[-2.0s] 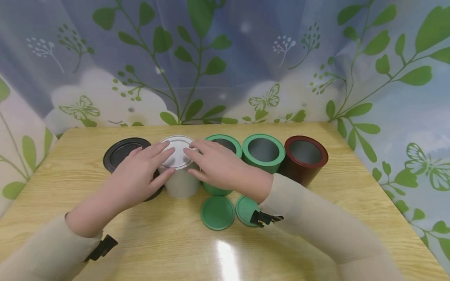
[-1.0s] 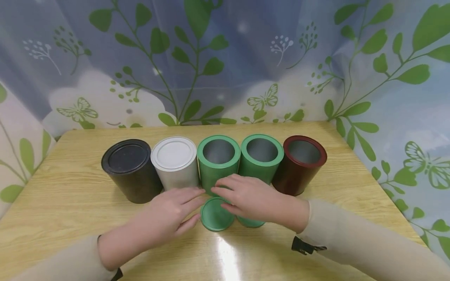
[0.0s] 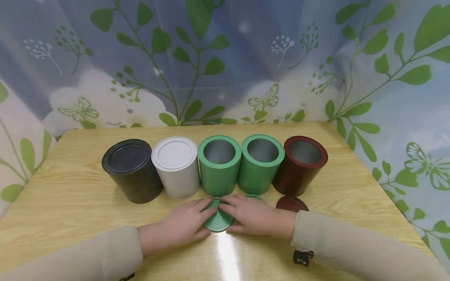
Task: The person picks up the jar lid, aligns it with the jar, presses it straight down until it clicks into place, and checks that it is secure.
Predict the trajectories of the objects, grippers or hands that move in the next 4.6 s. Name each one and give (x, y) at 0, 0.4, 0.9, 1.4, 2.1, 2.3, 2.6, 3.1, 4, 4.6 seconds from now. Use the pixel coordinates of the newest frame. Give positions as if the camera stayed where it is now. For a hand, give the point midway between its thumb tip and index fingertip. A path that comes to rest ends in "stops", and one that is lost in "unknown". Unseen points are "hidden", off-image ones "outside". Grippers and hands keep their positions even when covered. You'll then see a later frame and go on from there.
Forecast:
green round lid: (218, 215) (218, 216) (218, 210) (218, 203) (222, 180) (223, 175) (222, 171) (221, 163) (220, 153) (219, 151)
left hand: (214, 214) (215, 219) (216, 215) (215, 210) (219, 189) (220, 183) (219, 178) (217, 171) (218, 159) (218, 152)
right hand: (222, 213) (221, 215) (223, 213) (225, 208) (229, 187) (229, 181) (229, 177) (227, 169) (227, 157) (224, 155)

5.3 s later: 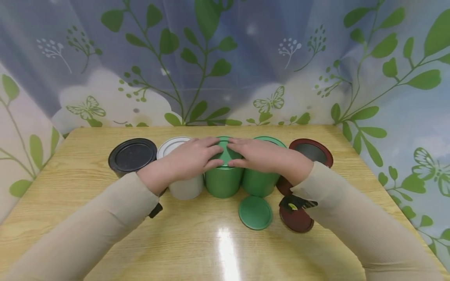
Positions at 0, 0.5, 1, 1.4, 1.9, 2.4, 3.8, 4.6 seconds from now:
left hand: (224, 156) (224, 157) (223, 155) (222, 152) (231, 153) (223, 153) (226, 152) (230, 178)

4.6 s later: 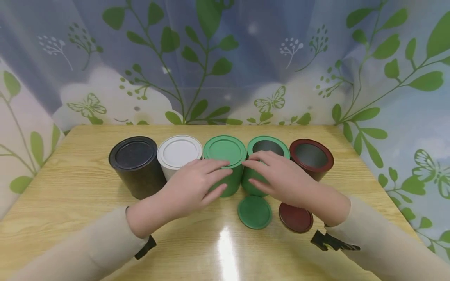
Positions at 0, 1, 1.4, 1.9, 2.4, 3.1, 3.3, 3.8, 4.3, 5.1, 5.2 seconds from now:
green round lid: (255, 212) (255, 212) (255, 212) (256, 212) (256, 213) (255, 209) (254, 207) (260, 199) (266, 193) (273, 180) (274, 178)
left hand: (229, 177) (245, 208) (244, 212) (247, 211) (247, 214) (247, 214) (247, 211) (253, 206) (258, 199) (264, 187) (264, 186)
right hand: (245, 172) (261, 202) (262, 204) (258, 211) (258, 214) (259, 214) (260, 213) (266, 206) (271, 201) (278, 189) (278, 187)

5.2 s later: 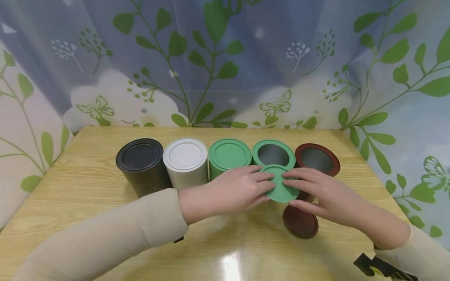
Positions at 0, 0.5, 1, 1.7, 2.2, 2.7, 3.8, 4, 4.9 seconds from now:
green round lid: (279, 183) (279, 173) (278, 162) (275, 157) stops
left hand: (269, 190) (270, 179) (269, 169) (269, 164) (268, 159) unknown
right hand: (283, 192) (282, 181) (282, 170) (279, 165) (277, 161) (275, 160) stops

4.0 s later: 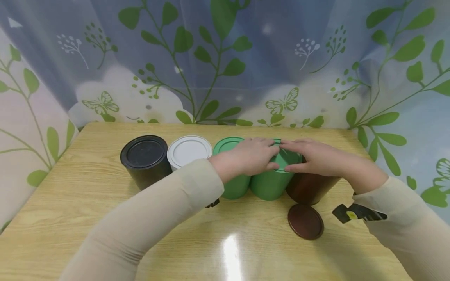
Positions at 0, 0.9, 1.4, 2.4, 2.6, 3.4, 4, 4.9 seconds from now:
left hand: (276, 159) (279, 159) (271, 159) (263, 158) (264, 159) (280, 158) stops

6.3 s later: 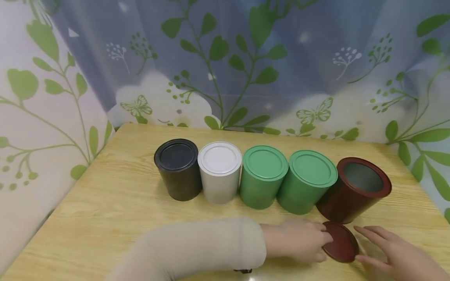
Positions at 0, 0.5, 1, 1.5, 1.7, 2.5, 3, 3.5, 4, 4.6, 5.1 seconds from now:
dark red round lid: (340, 242) (340, 242) (340, 244) (341, 242) (343, 242) (360, 235) (369, 227) (374, 220) (375, 210) (375, 195) (373, 189)
left hand: (322, 245) (325, 247) (323, 248) (325, 248) (328, 245) (344, 235) (352, 228) (355, 222) (359, 212) (361, 199) (359, 195)
right hand: (347, 239) (339, 243) (334, 245) (336, 245) (339, 244) (354, 239) (364, 232) (369, 225) (370, 213) (367, 195) (368, 188)

